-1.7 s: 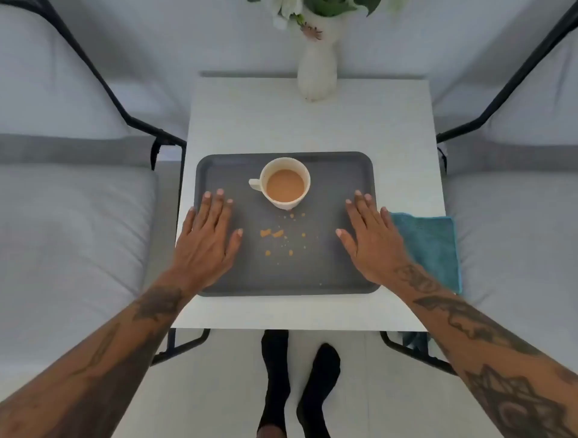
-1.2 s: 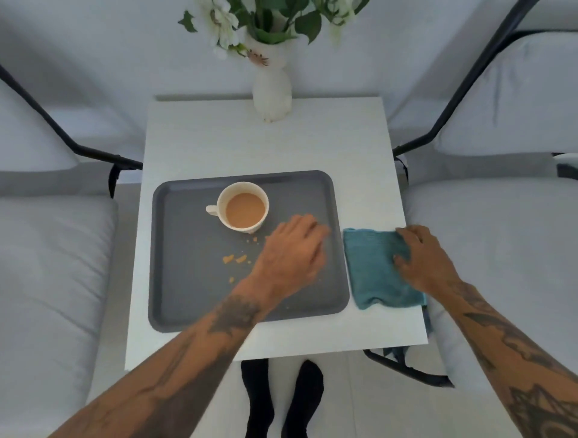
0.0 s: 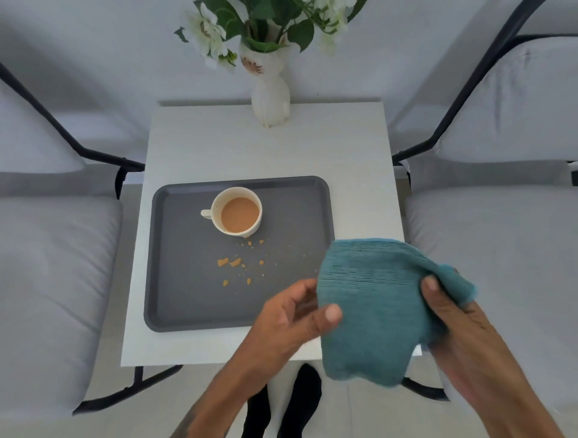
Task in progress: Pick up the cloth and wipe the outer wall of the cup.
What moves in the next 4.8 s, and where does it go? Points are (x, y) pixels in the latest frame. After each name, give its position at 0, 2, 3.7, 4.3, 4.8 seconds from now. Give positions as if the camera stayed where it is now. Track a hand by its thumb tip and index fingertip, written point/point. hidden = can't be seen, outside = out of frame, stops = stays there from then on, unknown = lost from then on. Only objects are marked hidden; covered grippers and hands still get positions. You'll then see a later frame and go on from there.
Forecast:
teal cleaning cloth: (379, 307) (294, 293) (235, 258) (287, 243) (308, 317)
cream cup of coffee: (238, 212) (238, 210) (214, 206) (218, 206) (240, 202)
left hand: (342, 305)/(342, 284) (219, 241)/(253, 191) (210, 274)/(245, 185) (199, 255)/(241, 186) (223, 229)/(254, 186)
right hand: (426, 284)/(400, 271) (341, 286)/(308, 261) (248, 189)/(214, 213) (328, 207)/(289, 211) unknown

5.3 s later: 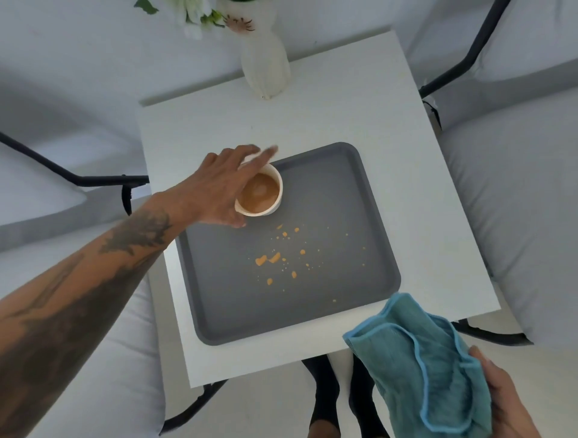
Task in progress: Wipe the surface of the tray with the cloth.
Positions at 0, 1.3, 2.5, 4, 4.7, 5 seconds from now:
teal cleaning cloth: (423, 370) (306, 312) (237, 272) (340, 267) (340, 267) (337, 255)
cream cup of coffee: (258, 191) (252, 192) (252, 192) (218, 200) (178, 212) (178, 212)
left hand: (244, 224)/(268, 145) (274, 310)/(254, 281) (230, 316)/(205, 285) (228, 230)/(199, 183) (178, 243)/(134, 205) (253, 331)/(230, 306)
right hand: (441, 329)/(392, 305) (357, 303)/(339, 280) (223, 298)/(215, 267) (228, 226)/(229, 168) (223, 225)/(226, 180) (340, 274)/(354, 236)

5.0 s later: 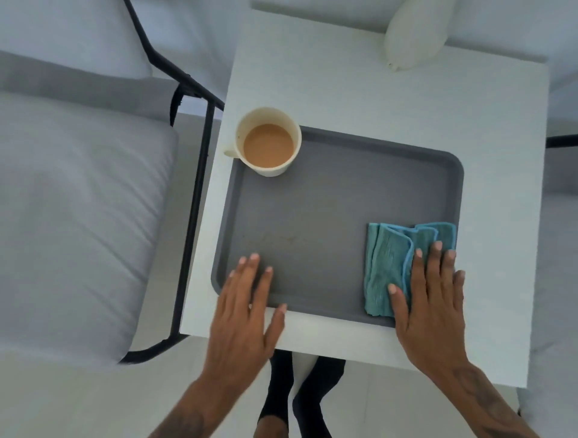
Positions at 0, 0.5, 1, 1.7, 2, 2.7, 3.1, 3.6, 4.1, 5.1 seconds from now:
teal cleaning cloth: (402, 266) (291, 244) (255, 251) (407, 280) (364, 218) (428, 195) (369, 273) (275, 222) (299, 237) (368, 258)
left hand: (280, 304)/(264, 268) (275, 312)/(280, 285) (268, 303)/(263, 295) (268, 302)/(271, 296) (273, 297)/(270, 302) (271, 295)/(267, 302) (268, 300)/(269, 301) (258, 303)/(271, 298) (257, 305)/(271, 296) (316, 289)/(277, 247)
right hand: (398, 286)/(423, 254) (292, 264)/(287, 230) (262, 288)/(230, 262) (417, 302)/(394, 268) (341, 229)/(350, 194) (422, 205)/(431, 174) (356, 297)/(349, 261) (263, 238)/(250, 205) (297, 256)/(281, 224) (354, 277)/(353, 242)

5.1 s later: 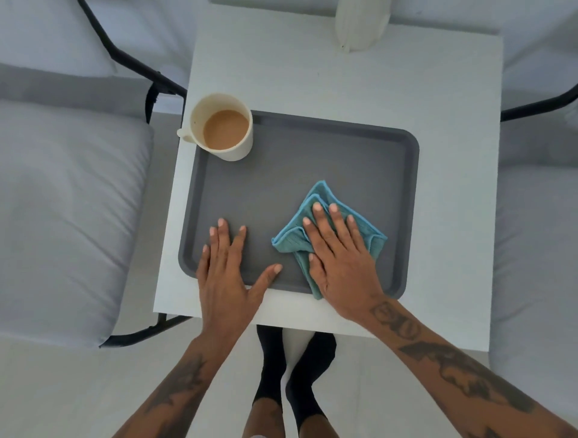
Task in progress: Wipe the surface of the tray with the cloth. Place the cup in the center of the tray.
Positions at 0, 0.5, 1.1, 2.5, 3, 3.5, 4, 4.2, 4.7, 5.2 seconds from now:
teal cleaning cloth: (325, 233) (302, 181) (362, 244) (571, 228) (470, 255) stops
cream cup of coffee: (222, 126) (222, 126) (222, 126) (222, 126) (222, 126) (222, 126) (222, 126) (222, 126) (231, 127) (285, 155)
left hand: (276, 265)/(240, 228) (283, 255)/(243, 218) (332, 238)/(312, 214) (503, 253)/(515, 203) (429, 327)/(459, 305) (211, 212)/(210, 194) (234, 158)/(192, 83) (221, 157)/(198, 91) (222, 157)/(211, 99) (273, 196)/(266, 125)
right hand: (313, 252)/(312, 219) (283, 199)/(285, 165) (402, 220)/(366, 217) outside (492, 299)/(534, 269) (391, 220)/(403, 202) (317, 187)/(330, 158) (242, 133)/(260, 83) (236, 152)/(248, 96) (295, 191)/(311, 126)

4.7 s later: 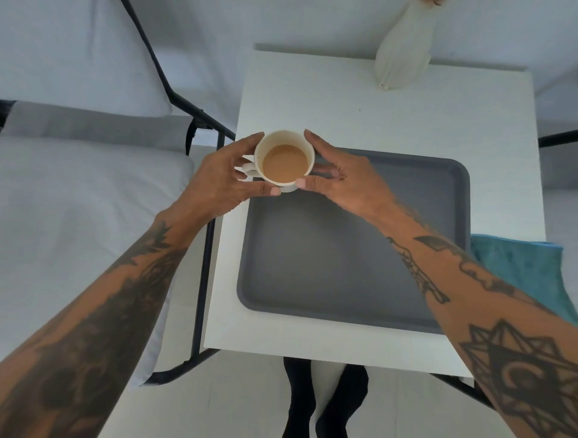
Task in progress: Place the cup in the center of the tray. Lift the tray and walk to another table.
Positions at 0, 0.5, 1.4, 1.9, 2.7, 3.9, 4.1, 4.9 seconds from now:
cream cup of coffee: (284, 161) (346, 188) hidden hidden hidden hidden hidden hidden
left hand: (281, 189)/(268, 136) (340, 228)/(330, 160) (282, 244)/(264, 214) (284, 257)/(267, 215) unknown
right hand: (296, 185)/(305, 133) (362, 223)/(377, 161) (456, 260)/(471, 242) (463, 265)/(468, 236) unknown

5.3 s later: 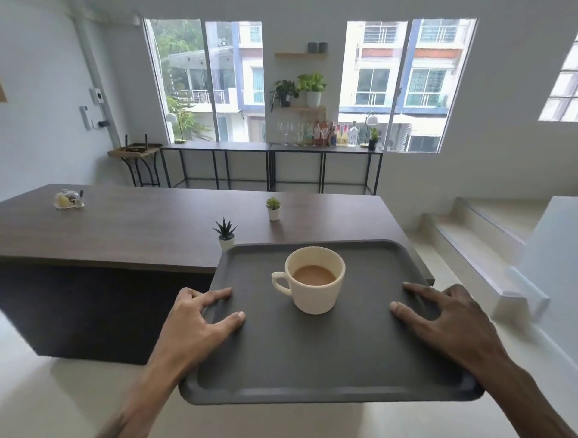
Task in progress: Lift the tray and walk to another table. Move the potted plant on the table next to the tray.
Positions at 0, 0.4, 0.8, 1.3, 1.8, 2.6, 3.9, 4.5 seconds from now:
gray plastic tray: (322, 320) (313, 260) (303, 246) stops
spiky dark succulent in white pot: (226, 236) (226, 236) (226, 236) (226, 236) (226, 236) (226, 236) (222, 179) (277, 152)
light green rosette succulent in white pot: (273, 209) (273, 209) (273, 209) (273, 209) (273, 209) (273, 209) (267, 179) (324, 165)
left hand: (243, 314)/(233, 286) (268, 255)/(260, 242) (267, 242)/(259, 233) (268, 243)/(261, 234) (268, 242)/(260, 233) (277, 236)/(269, 235) (230, 187)/(221, 187) (284, 160)/(277, 160)
right hand: (395, 302)/(401, 281) (355, 253)/(362, 243) (337, 245)/(345, 236) (334, 248)/(342, 238) (333, 239)/(342, 238) (325, 244)/(331, 236) (264, 181)/(270, 174) (319, 167)/(329, 161)

